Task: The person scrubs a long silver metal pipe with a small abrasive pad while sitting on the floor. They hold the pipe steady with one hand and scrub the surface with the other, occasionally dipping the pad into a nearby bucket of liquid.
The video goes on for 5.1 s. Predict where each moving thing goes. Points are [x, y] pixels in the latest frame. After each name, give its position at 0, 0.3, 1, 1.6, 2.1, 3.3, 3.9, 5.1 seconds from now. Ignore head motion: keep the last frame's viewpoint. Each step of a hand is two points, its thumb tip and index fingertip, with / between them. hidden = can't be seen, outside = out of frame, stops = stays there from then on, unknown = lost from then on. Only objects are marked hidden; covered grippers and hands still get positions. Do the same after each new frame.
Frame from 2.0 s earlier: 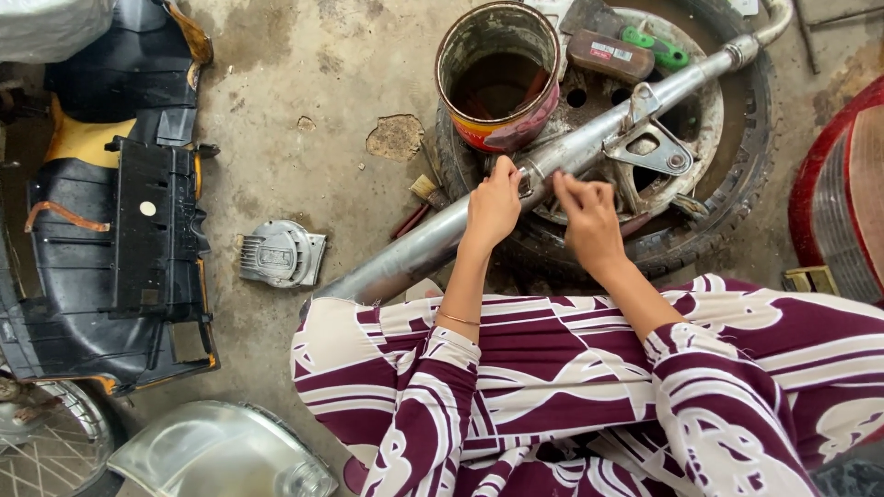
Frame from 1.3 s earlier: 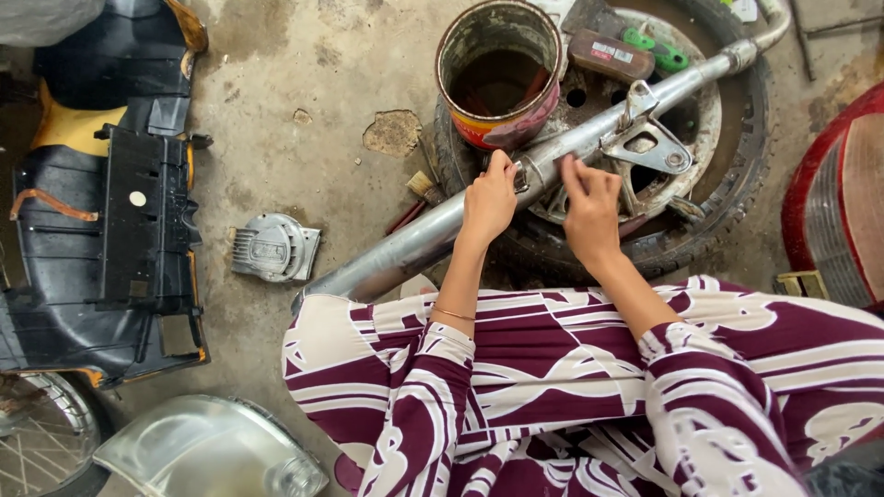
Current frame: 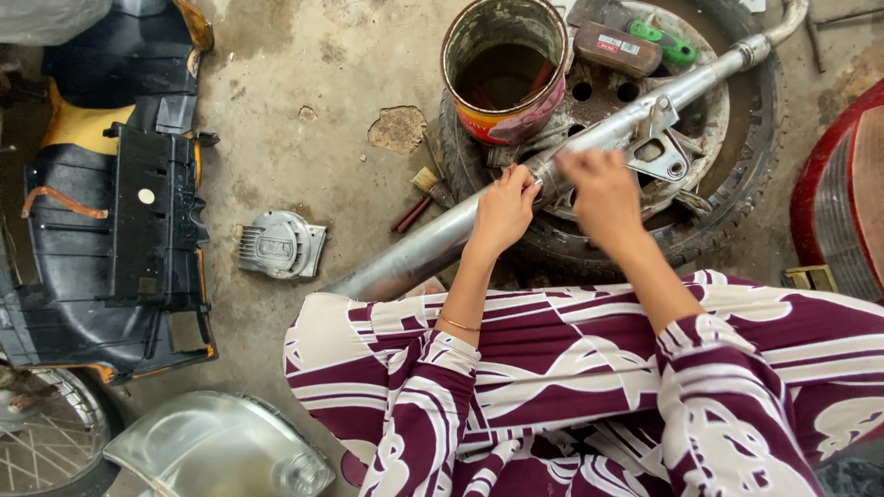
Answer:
folded maroon abrasive pad: hidden hidden hidden hidden hidden [584, 158] [591, 163] [548, 182]
left hand: [538, 186]/[529, 190] [541, 195]/[529, 197] [548, 205]/[535, 206] [547, 205]/[535, 207] [548, 205]/[536, 208] [549, 205]/[535, 208] [541, 194]/[530, 199] [533, 177]/[523, 184]
right hand: [583, 184]/[558, 163] [582, 183]/[559, 160] [568, 199]/[539, 183] [567, 199]/[536, 179] [576, 186]/[552, 165] [601, 182]/[585, 157] [606, 184]/[595, 156] [573, 200]/[554, 178]

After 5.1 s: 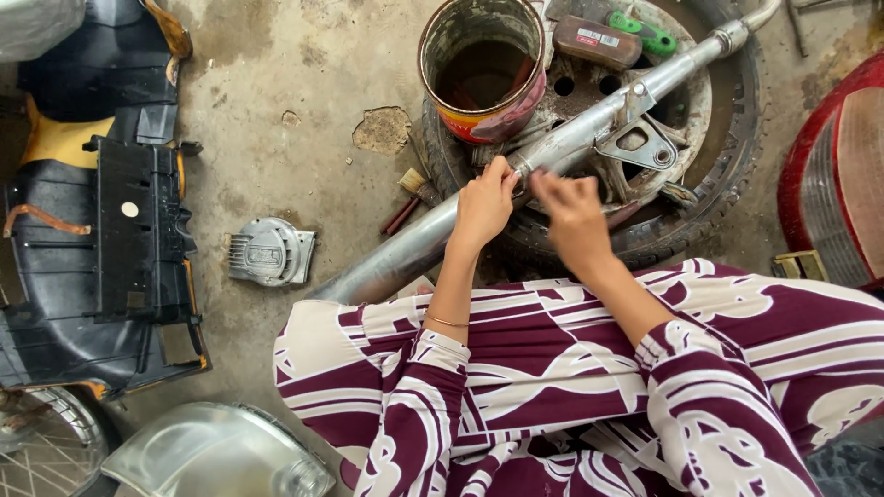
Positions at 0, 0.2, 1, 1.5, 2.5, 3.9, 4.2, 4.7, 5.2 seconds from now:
folded maroon abrasive pad: [533, 178] [576, 139] [558, 144] [523, 168] [527, 167] [547, 172] [537, 166] [555, 184] [559, 180]
left hand: [517, 173]/[508, 181] [517, 176]/[509, 182] [528, 189]/[518, 196] [531, 200]/[520, 203] [532, 201]/[519, 206] [528, 203]/[521, 198] [525, 206]/[530, 191] [527, 210]/[531, 202] [534, 209]/[537, 201]
right hand: [559, 195]/[539, 174] [594, 161]/[578, 135] [584, 167]/[560, 142] [550, 186]/[522, 175] [559, 186]/[528, 177] [543, 176]/[551, 167] [537, 169]/[547, 166] [536, 163]/[549, 166] [539, 155]/[554, 157]

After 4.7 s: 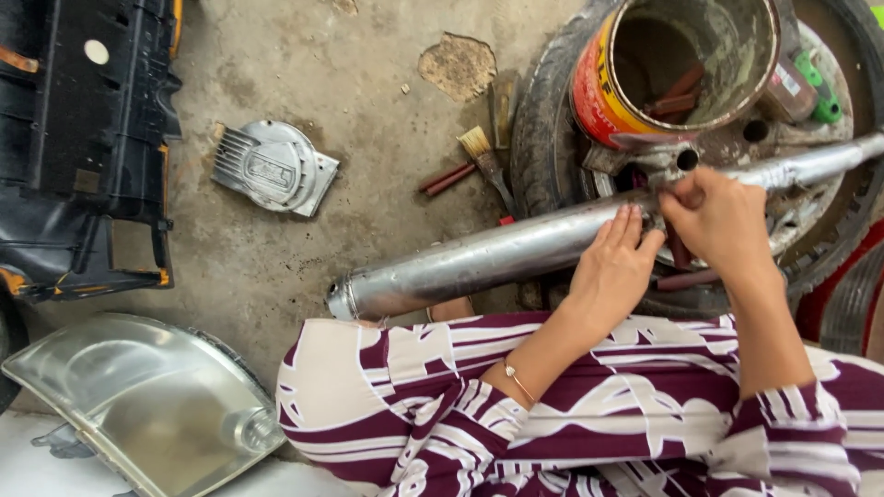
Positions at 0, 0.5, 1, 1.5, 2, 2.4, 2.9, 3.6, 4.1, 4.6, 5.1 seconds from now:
folded maroon abrasive pad: [678, 229] [686, 227] [688, 243] [676, 218] [682, 242] [678, 235] [678, 238] [675, 231] [680, 261] [675, 233] [674, 225]
right hand: [667, 198]/[680, 206] [676, 191]/[689, 199] [678, 212]/[690, 221] [665, 184]/[677, 192] [671, 210]/[683, 217] [673, 204]/[683, 211] [676, 203]/[690, 212] [674, 196]/[687, 207] [677, 225]/[685, 232] [672, 192]/[681, 200] [669, 189]/[681, 198]

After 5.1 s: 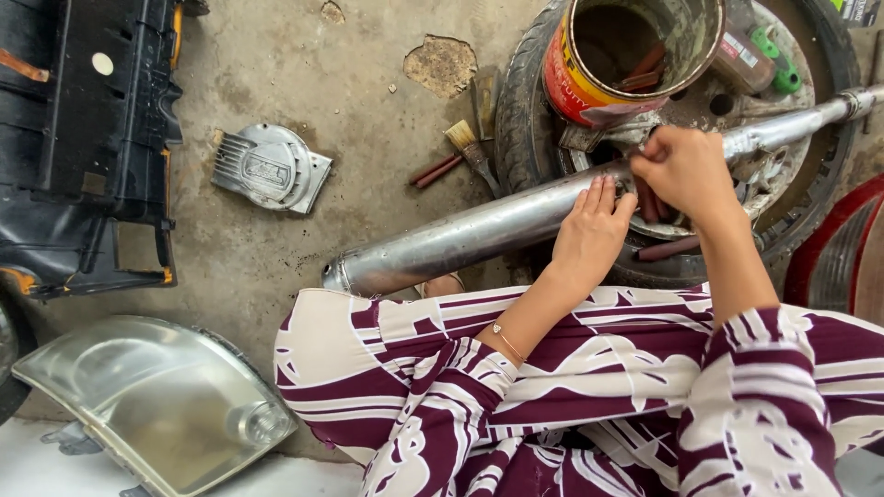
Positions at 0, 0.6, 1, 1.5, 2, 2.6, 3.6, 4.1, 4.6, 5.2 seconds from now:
long silver metal exhaust pipe: [631, 174] [633, 163] [637, 161] [636, 178] [634, 173] [638, 180] [653, 181] [650, 149] stops
folded maroon abrasive pad: [645, 193] [655, 224] [652, 188] [645, 180] [640, 180] [817, 274] [732, 28] hidden hidden [608, 49]
left hand: [612, 219]/[626, 198] [619, 188]/[610, 178] [622, 175]/[609, 169] [620, 201]/[609, 195] [622, 201]/[610, 191] [615, 191]/[606, 170] [634, 170]/[618, 177] [632, 156]/[616, 164] stops
right hand: [638, 160]/[649, 167] [651, 195]/[663, 189] [646, 183]/[654, 188] [632, 167]/[642, 167] [633, 182]/[644, 181] [825, 247]/[841, 246] [754, 1]/outside [609, 22]/[615, 27] [607, 25]/[619, 30] [622, 27]/[623, 42]

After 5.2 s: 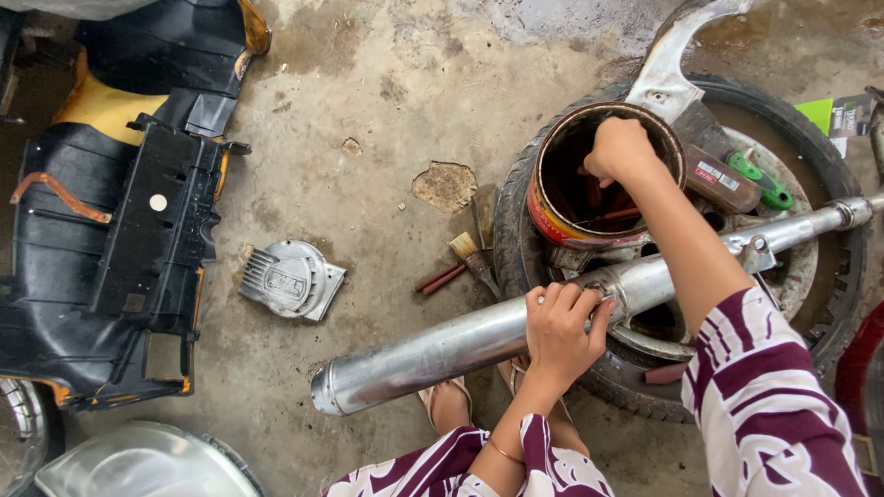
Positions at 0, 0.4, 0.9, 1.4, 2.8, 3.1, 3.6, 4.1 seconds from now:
long silver metal exhaust pipe: [623, 290] [623, 291] [633, 295] [626, 294] [629, 293] [630, 293] [627, 304] [638, 312]
folded maroon abrasive pad: [586, 179] [587, 187] [639, 227] [664, 270] [684, 265] [662, 266] [631, 301] [636, 304]
left hand: [613, 298]/[598, 303] [612, 300]/[598, 304] [611, 306]/[599, 305] [610, 304]/[599, 305] [613, 303]/[601, 301] [615, 304]/[602, 302] [613, 304]/[600, 300] [619, 316]/[608, 308]
right hand: [596, 162]/[599, 173] [591, 166]/[601, 170] [631, 230]/[652, 232] [664, 275]/[675, 272] [680, 266]/[692, 283] [652, 270]/[662, 288] [630, 300]/[635, 324] [632, 308]/[638, 328]

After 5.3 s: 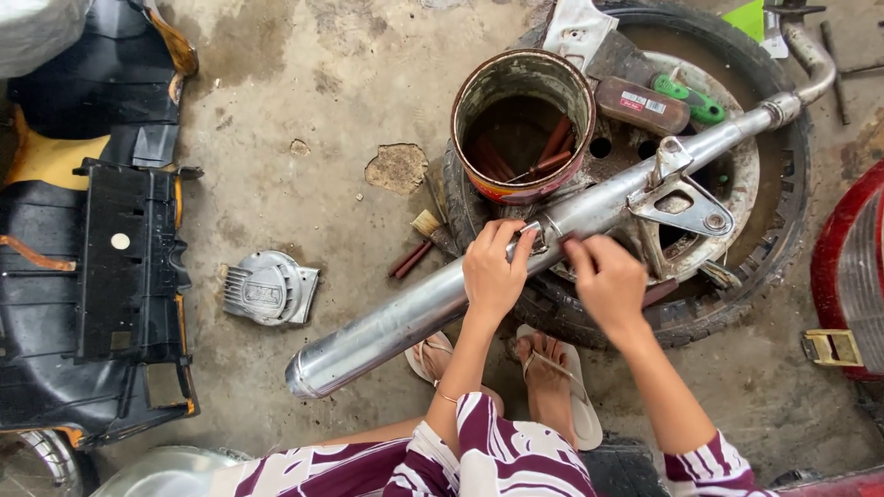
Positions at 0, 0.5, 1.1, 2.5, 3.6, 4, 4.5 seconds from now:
folded maroon abrasive pad: [570, 246] [566, 248] [581, 254] [600, 247] [574, 257] [606, 252] [602, 251]
left hand: [533, 231]/[527, 229] [526, 226]/[519, 227] [525, 226]/[517, 223] [529, 236]/[522, 232] [543, 254]/[532, 251] stops
right hand: [561, 244]/[571, 259] [561, 245]/[564, 262] [577, 236]/[577, 256] [611, 225]/[604, 252] [588, 240]/[588, 272] [617, 224]/[611, 254] [618, 226]/[613, 256]

